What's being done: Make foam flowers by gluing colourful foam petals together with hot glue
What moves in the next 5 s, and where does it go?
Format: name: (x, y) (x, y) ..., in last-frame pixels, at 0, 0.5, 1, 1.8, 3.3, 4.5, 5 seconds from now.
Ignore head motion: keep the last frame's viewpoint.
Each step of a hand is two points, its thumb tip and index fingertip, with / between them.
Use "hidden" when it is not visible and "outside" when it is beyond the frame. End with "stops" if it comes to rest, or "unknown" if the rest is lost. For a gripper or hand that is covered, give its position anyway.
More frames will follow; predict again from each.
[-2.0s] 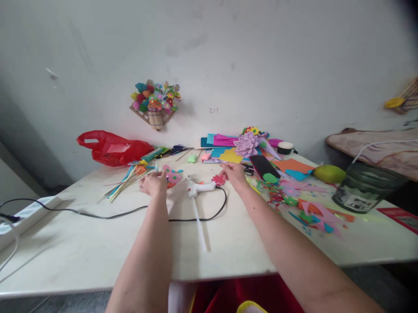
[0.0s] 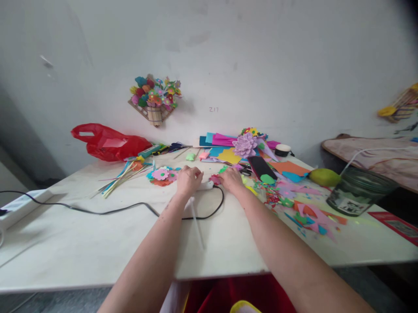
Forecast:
red foam flower: (216, 179) (216, 173) (220, 176) (212, 180) (209, 169) (210, 174) (208, 172)
left hand: (202, 173)/(201, 176) (203, 174)/(201, 176) (203, 174)/(202, 177) (203, 174)/(201, 177) (202, 166)/(199, 164) (208, 172)/(204, 177) (208, 170)/(204, 174)
right hand: (216, 178)/(219, 179) (221, 173)/(220, 174) (220, 172)/(217, 170) (217, 180)/(213, 176) (215, 171)/(215, 176) (215, 168)/(215, 175) (242, 160)/(240, 162)

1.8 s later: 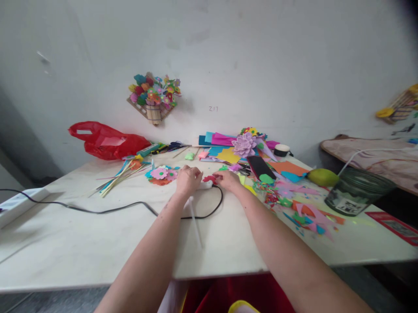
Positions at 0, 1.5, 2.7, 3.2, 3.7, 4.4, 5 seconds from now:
red foam flower: (211, 179) (208, 168) (209, 173) (207, 171) (206, 168) stops
left hand: (202, 173)/(200, 176) (201, 165)/(198, 164) (207, 171)/(203, 177) (207, 169)/(203, 174) (207, 168)/(205, 169) stops
right hand: (216, 179)/(212, 176) (214, 170)/(214, 176) (214, 168)/(214, 175) (241, 160)/(239, 161) (237, 174)/(233, 168) (233, 172)/(230, 169) (231, 174)/(228, 173)

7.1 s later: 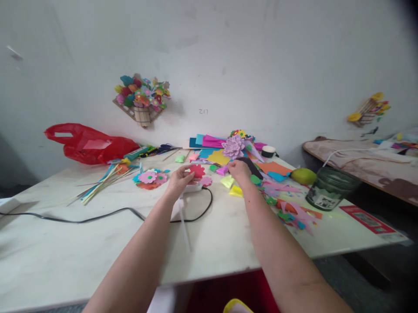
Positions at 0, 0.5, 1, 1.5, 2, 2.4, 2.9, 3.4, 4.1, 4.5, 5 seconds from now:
red foam flower: (197, 172) (205, 175) (213, 174) (218, 170) (220, 177) hidden hidden hidden hidden hidden hidden
small bag of bright yellow beads: (236, 190) (236, 190) (240, 188) (240, 181) (236, 176) (231, 175) (222, 169) (221, 175) stops
white hot glue gun: (192, 188) (191, 189) (179, 185) (181, 187) stops
left hand: (197, 172)/(195, 166) (206, 173)/(201, 175) (214, 173)/(210, 165) (219, 172)/(220, 168) (225, 172)/(224, 180) (219, 170)/(217, 175) (210, 166)/(208, 171) (212, 167)/(210, 174) (207, 165)/(206, 173) stops
right hand: (231, 167)/(229, 167) (235, 177)/(236, 177) (233, 198)/(230, 188) (226, 177)/(229, 178) (228, 167)/(221, 168) (228, 164)/(220, 171) (221, 173)/(222, 177) (224, 172)/(221, 175) (223, 178)/(219, 176) stops

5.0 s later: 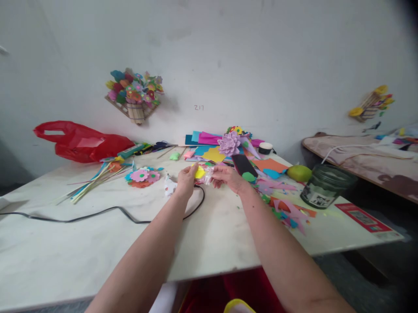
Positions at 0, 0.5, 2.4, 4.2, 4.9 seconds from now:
right hand: (213, 176)/(210, 175) (212, 176)/(209, 175) (205, 176)/(201, 168) (206, 178)/(207, 178) (207, 174)/(206, 178)

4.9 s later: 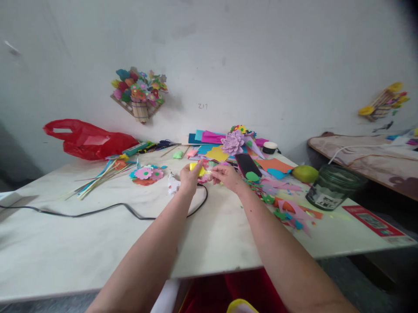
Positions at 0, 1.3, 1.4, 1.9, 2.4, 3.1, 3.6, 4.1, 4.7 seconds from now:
small bag of bright yellow beads: (199, 170) (197, 168) (197, 168) (201, 169) (201, 169) (216, 170) stops
left hand: (203, 161)/(199, 168) (201, 161)/(198, 167) (200, 161)/(198, 166) (206, 162)/(202, 168) (204, 161)/(202, 167) (203, 163)/(197, 159) (205, 163)/(202, 166) stops
right hand: (211, 173)/(210, 177) (217, 169)/(217, 169) (218, 166)/(219, 171) (215, 172)/(215, 175) (215, 173)/(216, 175) unknown

